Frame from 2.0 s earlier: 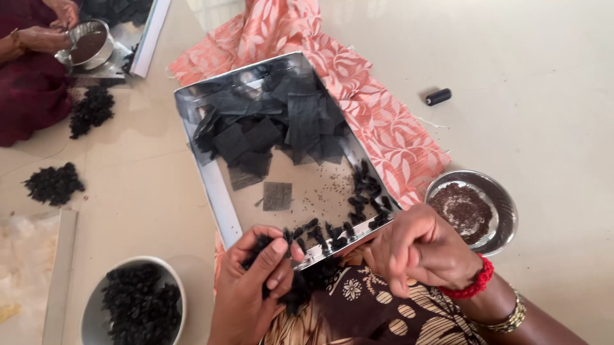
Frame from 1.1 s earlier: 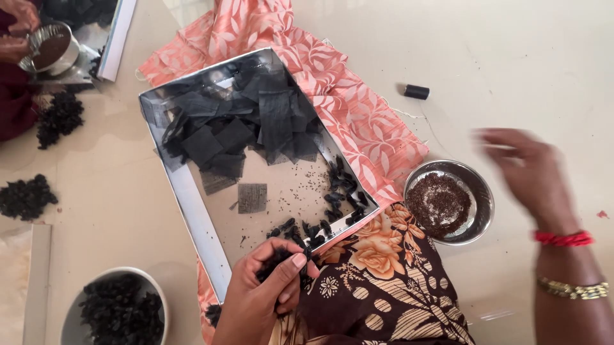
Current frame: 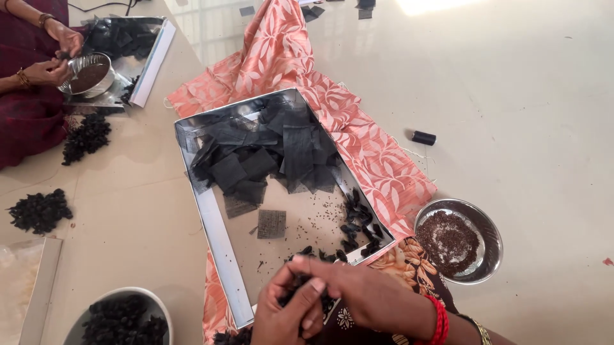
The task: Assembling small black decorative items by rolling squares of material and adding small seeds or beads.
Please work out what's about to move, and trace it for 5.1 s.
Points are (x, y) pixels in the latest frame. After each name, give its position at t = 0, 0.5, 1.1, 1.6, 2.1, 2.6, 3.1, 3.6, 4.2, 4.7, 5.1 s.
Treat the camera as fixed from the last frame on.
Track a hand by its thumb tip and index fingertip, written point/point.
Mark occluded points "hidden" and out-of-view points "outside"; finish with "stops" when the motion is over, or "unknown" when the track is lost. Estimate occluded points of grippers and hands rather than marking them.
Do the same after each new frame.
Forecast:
black fabric bud garland: (293, 295) (290, 291) (295, 292) (295, 289) (297, 296) (288, 294) (290, 310) (312, 327) (292, 293) (294, 292) (296, 288)
small black fabric bud: hidden hidden hidden hidden hidden hidden hidden (303, 254) (308, 264) (306, 269) (318, 268)
left hand: (317, 282)/(320, 274) (309, 283)/(316, 280) (316, 288)/(317, 282) (316, 283)/(314, 279) (322, 287)/(324, 284) (296, 290)/(299, 284) (310, 307)/(310, 303) (343, 326)/(341, 324) (304, 273)/(308, 267) (307, 275)/(303, 277) (315, 278)/(309, 277)
right hand: (337, 295)/(301, 258) (353, 299)/(313, 296) (461, 240)/(425, 228) (362, 329)/(346, 326) (338, 293)/(307, 261) (396, 261)/(376, 252) (445, 238)/(428, 240) (308, 252)/(304, 246) (318, 266)/(315, 257) (325, 281)/(317, 266) (332, 277)/(329, 278)

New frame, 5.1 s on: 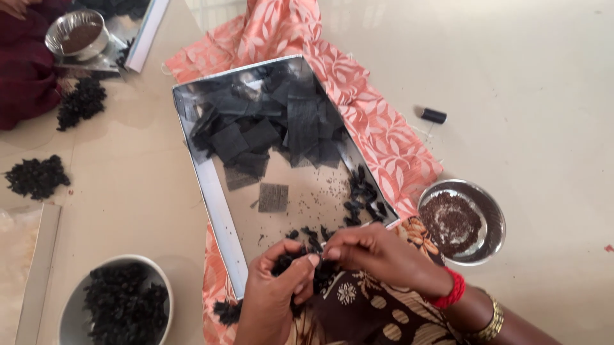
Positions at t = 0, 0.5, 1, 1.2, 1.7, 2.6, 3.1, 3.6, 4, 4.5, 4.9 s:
black fabric bud garland: (293, 268) (302, 267) (288, 261) (288, 262) (292, 264) (300, 263) (290, 258) (278, 266) (297, 273) (297, 268) (270, 264)
small black fabric bud: (316, 249) (329, 260) hidden hidden hidden hidden hidden hidden hidden hidden hidden
left hand: (313, 259)/(307, 258) (314, 259)/(319, 254) (297, 242)/(298, 244) (299, 240)/(303, 236) (309, 248)/(312, 248) (313, 250)/(316, 248) (303, 242)/(306, 239) (285, 249)/(292, 246) (320, 267)/(324, 263) (317, 261)/(318, 260) (280, 241)/(283, 239)
right hand: (331, 259)/(327, 259) (336, 262)/(320, 253) (335, 295)/(332, 298) (340, 294)/(334, 300) (362, 217)/(353, 223) (363, 229)/(357, 244) (334, 258)/(298, 221) (430, 214)/(413, 220) (360, 265)/(332, 226) (382, 211)/(368, 176) (416, 197)/(405, 179)

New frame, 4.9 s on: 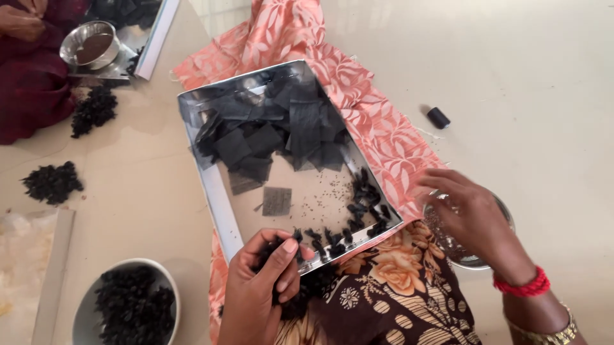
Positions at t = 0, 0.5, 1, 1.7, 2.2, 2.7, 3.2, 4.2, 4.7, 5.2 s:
black fabric bud garland: (278, 266) (270, 272) (278, 273) (268, 265) (267, 271) (259, 272) (294, 262) (281, 266) (277, 271) (304, 267)
small black fabric bud: hidden (299, 251) (296, 247) (291, 240) (289, 251) hidden hidden hidden hidden hidden
left hand: (289, 243)/(291, 241) (286, 263)/(286, 257) (290, 257)/(292, 254) (280, 248)/(283, 246) (278, 260)/(281, 257) (267, 264)/(267, 256) (306, 250)/(308, 249) (295, 251)/(298, 248) (275, 254)/(280, 249) (324, 261)/(328, 259)
right hand: (427, 199)/(416, 181) (310, 287)/(304, 289) (401, 202)/(392, 197) (296, 262)/(286, 253) (328, 261)/(323, 273) (511, 204)/(497, 198) (372, 238)/(344, 197) (332, 268)/(285, 229) (418, 214)/(391, 215) (401, 224)/(381, 197)

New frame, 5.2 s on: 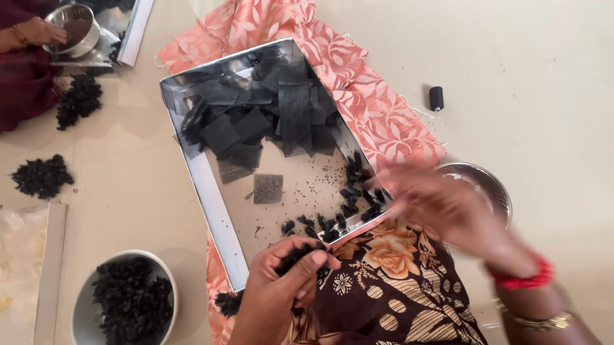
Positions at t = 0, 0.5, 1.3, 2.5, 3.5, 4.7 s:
black fabric bud garland: (297, 261) (275, 263) (204, 282) (263, 265) (309, 295) (280, 270)
left hand: (317, 253)/(322, 252) (291, 250)/(289, 246) (209, 263)/(211, 261) (264, 251)/(273, 245) (345, 300)/(347, 293) (298, 252)/(299, 245)
right hand: (395, 213)/(374, 186) (369, 237)/(360, 239) (250, 273)/(241, 279) (385, 197)/(365, 203) (393, 211)/(366, 191) (310, 246)/(303, 240)

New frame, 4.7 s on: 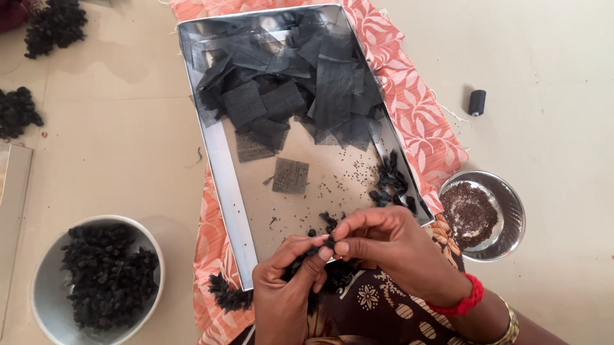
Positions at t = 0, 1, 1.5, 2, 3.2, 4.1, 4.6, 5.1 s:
black fabric bud garland: (305, 268) (310, 261) (313, 258) (326, 263) (307, 262) (342, 288) (336, 268) (315, 261)
left hand: (327, 251)/(327, 243) (329, 253)/(328, 250) (331, 248)/(333, 241) (340, 255)/(338, 251) (325, 246)/(322, 240) (362, 286)/(364, 279) (354, 260)/(354, 251) (325, 241)/(325, 235)
right hand: (344, 247)/(336, 239) (344, 262)/(332, 250) (366, 286)/(353, 289) (383, 243)/(376, 259) (401, 227)/(376, 235) (394, 219)/(381, 225) (380, 230)/(359, 208) (365, 256)/(339, 244)

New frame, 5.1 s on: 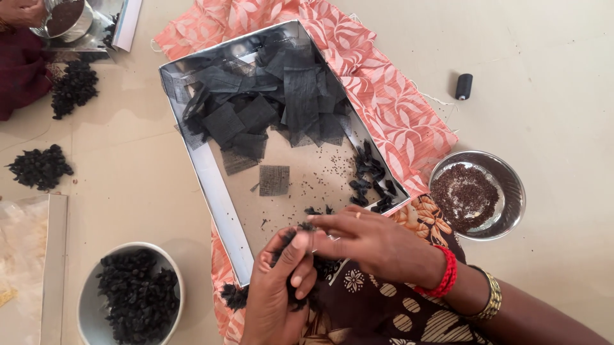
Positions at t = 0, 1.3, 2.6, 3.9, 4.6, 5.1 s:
black fabric bud garland: (293, 257) (285, 259) (285, 266) (303, 253) (302, 260) (293, 272)
left hand: (300, 238)/(302, 232) (300, 244)/(296, 238) (298, 259)/(305, 251) (305, 248)/(314, 240) (312, 250)/(321, 245) (320, 260)/(319, 256)
right hand: (339, 247)/(303, 238) (352, 274)/(338, 274) (463, 209)/(431, 195) (342, 276)/(302, 275) (392, 243)/(371, 227) (525, 228)/(506, 225)

